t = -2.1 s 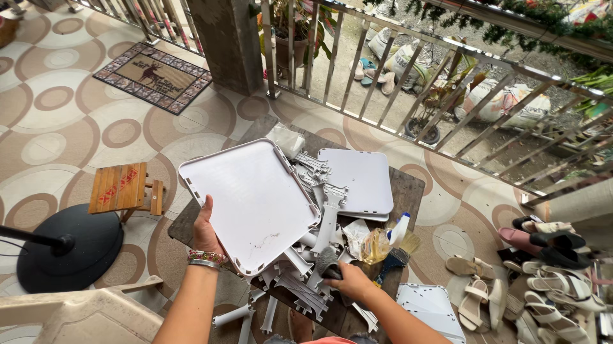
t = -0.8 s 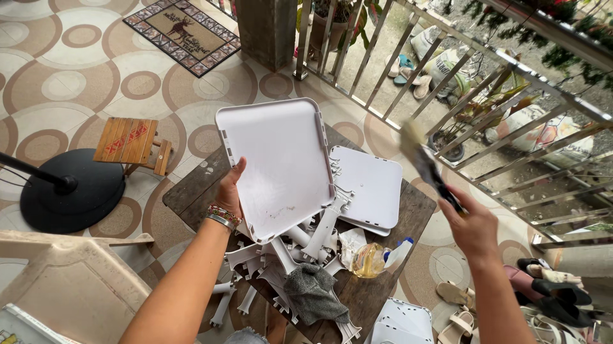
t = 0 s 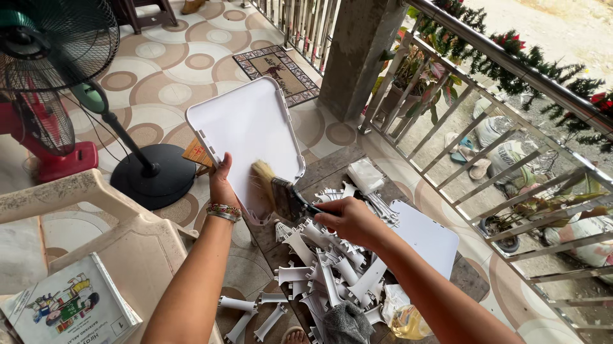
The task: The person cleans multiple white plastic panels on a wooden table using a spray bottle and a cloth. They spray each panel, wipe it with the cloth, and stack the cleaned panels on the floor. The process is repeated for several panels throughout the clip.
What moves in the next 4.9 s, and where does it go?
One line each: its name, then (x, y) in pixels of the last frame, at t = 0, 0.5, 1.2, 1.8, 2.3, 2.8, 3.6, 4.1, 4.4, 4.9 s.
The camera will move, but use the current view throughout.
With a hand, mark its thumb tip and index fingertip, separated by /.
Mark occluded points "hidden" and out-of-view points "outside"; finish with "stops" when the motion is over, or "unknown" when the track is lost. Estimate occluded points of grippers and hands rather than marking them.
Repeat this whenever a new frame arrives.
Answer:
white plastic panel: (246, 145) (258, 162) (389, 158) (403, 185) (362, 202) (364, 218) (354, 197) (356, 212) (349, 216) (341, 218)
gray cloth: (346, 324) (346, 324) (346, 324) (346, 324) (346, 324) (346, 324) (346, 324) (346, 324) (352, 334) (386, 299)
wide paintbrush: (284, 194) (306, 206) (479, 207) (539, 233) (457, 337) (488, 343) stops
spray bottle with yellow liquid: (412, 321) (412, 321) (412, 321) (412, 321) (412, 321) (436, 319) (436, 313) (449, 327) (467, 330) (467, 330)
left hand: (226, 153)/(233, 157) (237, 152)/(246, 154) (377, 150)/(383, 152) (390, 172)/(395, 178) (344, 190)/(347, 192) (344, 197)/(336, 198) (328, 181)/(331, 180) (335, 194)/(331, 194) (331, 199)/(329, 199) (317, 203)/(325, 204)
right hand: (317, 217)/(314, 209) (344, 201)/(324, 205) (479, 221)/(474, 213) (517, 265)/(523, 260) outside (422, 295)/(438, 287) (401, 299)/(425, 281) (412, 322)/(466, 333) outside/(367, 341) (387, 293)/(385, 283)

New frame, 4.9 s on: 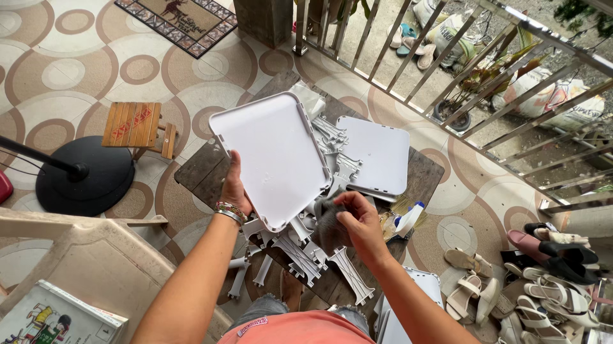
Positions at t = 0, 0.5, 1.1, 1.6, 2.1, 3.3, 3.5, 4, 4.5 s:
white plastic panel: (271, 160) (317, 172) (334, 200) (332, 192) (332, 184) (289, 144) (292, 145) (313, 141) (286, 135)
gray cloth: (331, 224) (336, 156) (342, 136) (326, 128) (361, 126) (303, 166) (341, 161) (313, 154) (342, 137)
left hand: (234, 154)/(253, 150) (272, 156)/(297, 154) (305, 198)/(310, 179) (307, 206)/(315, 175) (309, 201)/(317, 168) (250, 130)/(270, 127) (259, 130)/(286, 133) (269, 122)/(294, 125) (246, 120)/(275, 118)
right hand: (336, 216)/(332, 207) (307, 165)/(311, 139) (329, 130)/(338, 132) (309, 133)/(318, 122) (333, 121)/(351, 100) (277, 207)/(270, 173) (316, 204)/(312, 159) (295, 215)/(275, 153) (335, 200)/(316, 144)

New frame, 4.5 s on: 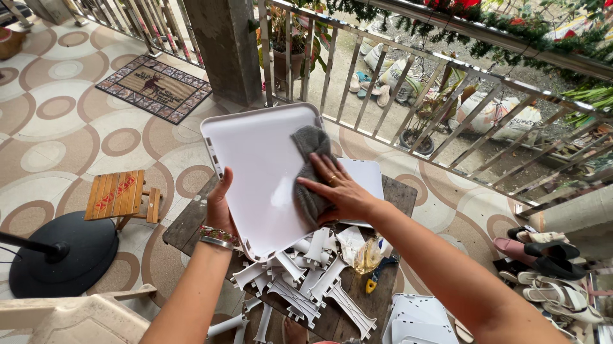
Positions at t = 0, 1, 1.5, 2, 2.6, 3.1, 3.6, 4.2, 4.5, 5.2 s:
white plastic panel: (267, 179) (271, 171) (268, 164) (265, 155) (270, 160) (273, 172) (278, 183) (281, 194) (307, 199) (355, 212)
gray cloth: (313, 172) (338, 181) (347, 158) (364, 180) (305, 185) (332, 148) (342, 187) (335, 209) (296, 187) (400, 186)
left hand: (231, 169)/(256, 166) (235, 164)/(250, 161) (245, 180)/(242, 177) (244, 167)/(242, 152) (242, 170)/(247, 164) (230, 186)/(253, 174) (230, 181)/(248, 177) (228, 175)/(253, 179) (252, 195)/(279, 195) (305, 196)/(325, 199)
right hand: (319, 233)/(294, 184) (338, 186)/(339, 172) (348, 165)/(348, 152) (373, 170)/(374, 155) (292, 202)/(305, 177) (331, 157)/(344, 142) (342, 198)/(335, 187) (318, 234)/(307, 215) (286, 211)/(272, 184) (361, 197)/(390, 168)

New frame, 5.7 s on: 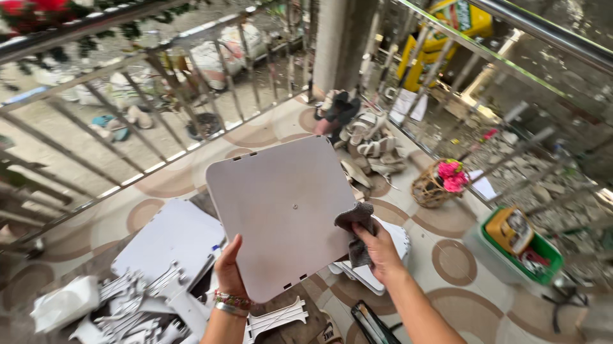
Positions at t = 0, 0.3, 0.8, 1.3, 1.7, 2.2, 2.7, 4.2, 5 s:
white plastic panel: (290, 212) (391, 210) (375, 246) stops
white plastic panel: (170, 245) (170, 245) (170, 245) (170, 245) (170, 245) (170, 245) (164, 248) (98, 304) outside
gray cloth: (357, 230) (433, 249) (403, 292) (399, 289) (327, 266) (277, 302) stops
spray bottle with yellow liquid: (236, 262) (236, 262) (236, 262) (236, 262) (236, 262) (236, 262) (236, 262) (236, 262) (192, 313)
left hand: (237, 234)/(256, 227) (330, 209)/(321, 204) (336, 253)/(346, 267) (355, 253)/(356, 251) (195, 243)/(202, 238) (209, 285)/(190, 262) (184, 292)/(164, 272) outside/(85, 329) outside
right hand: (357, 226)/(353, 219) (435, 243)/(433, 240) (406, 286)/(409, 291) (410, 284)/(410, 284) (331, 253)/(334, 246) (243, 234)/(242, 228) (203, 220)/(206, 214) (184, 225)/(177, 218) (176, 296)/(175, 285)

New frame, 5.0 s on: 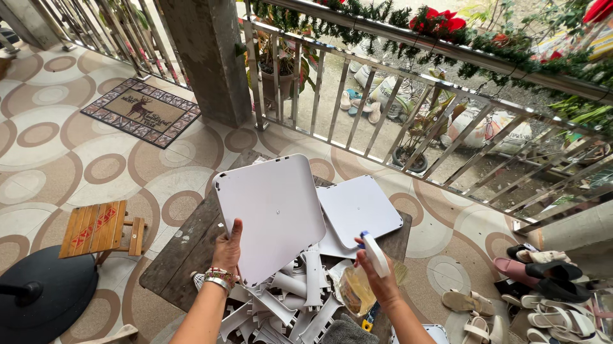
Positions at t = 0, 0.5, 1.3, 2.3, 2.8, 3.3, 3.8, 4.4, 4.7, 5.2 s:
white plastic panel: (272, 214) (278, 214) (269, 235) (287, 254) (299, 248) (295, 253) (295, 240) (305, 272) (308, 278) (306, 272)
gray cloth: (349, 333) (349, 333) (349, 333) (319, 217) (254, 234) (274, 202) (247, 228) (280, 218) (277, 224) (273, 202)
spray bottle with yellow liquid: (364, 279) (359, 313) (361, 288) stops
left hand: (238, 222)/(245, 237) (237, 221)/(251, 239) (230, 240)/(245, 247) (240, 260)/(262, 257) (257, 267)/(252, 242) (263, 274)/(257, 248) (234, 255)/(245, 237) (264, 285)/(263, 256) (269, 286)/(267, 256) (273, 279)/(272, 248)
right hand: (358, 253)/(355, 244) (323, 271)/(331, 275) (357, 294)/(392, 276) (299, 211)/(309, 193) (250, 242)/(239, 222) (261, 221)/(256, 195) (234, 257)/(222, 235) (249, 199)/(259, 200) (240, 222)/(231, 207) (269, 193)/(271, 177)

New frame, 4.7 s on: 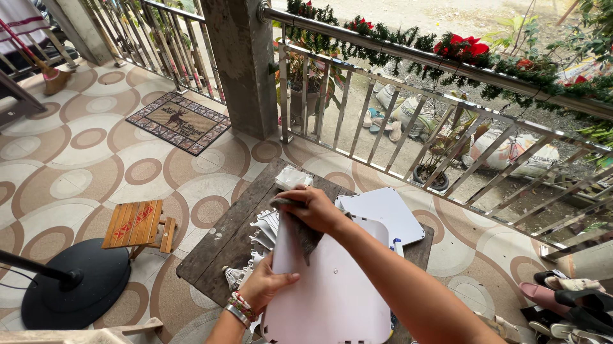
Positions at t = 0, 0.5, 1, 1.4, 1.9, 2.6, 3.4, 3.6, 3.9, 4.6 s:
white plastic panel: (329, 275) (328, 270) (330, 255) (329, 254) (316, 237) (267, 206) (301, 254) (310, 266) (303, 261) (305, 264)
gray cloth: (303, 224) (299, 203) (296, 206) (291, 214) (285, 228) (289, 241) (328, 184) (316, 215) (293, 219) (312, 212)
left hand: (296, 276)/(295, 250) (300, 270)/(298, 243) (293, 262)/(291, 232) (285, 249)/(284, 224) (257, 232)/(274, 220) (231, 226)/(249, 220) (255, 223)/(272, 230) (268, 226)/(284, 227) (255, 235)/(271, 234) (256, 236)/(271, 234)
right hand: (276, 214)/(269, 200) (301, 191)/(303, 177) (282, 219)/(274, 200) (276, 231)/(266, 211) (267, 234)/(270, 208) (284, 253)/(289, 224) (329, 166)/(335, 170) (294, 211)/(313, 194) (289, 229)/(285, 208) (297, 213)/(304, 198)

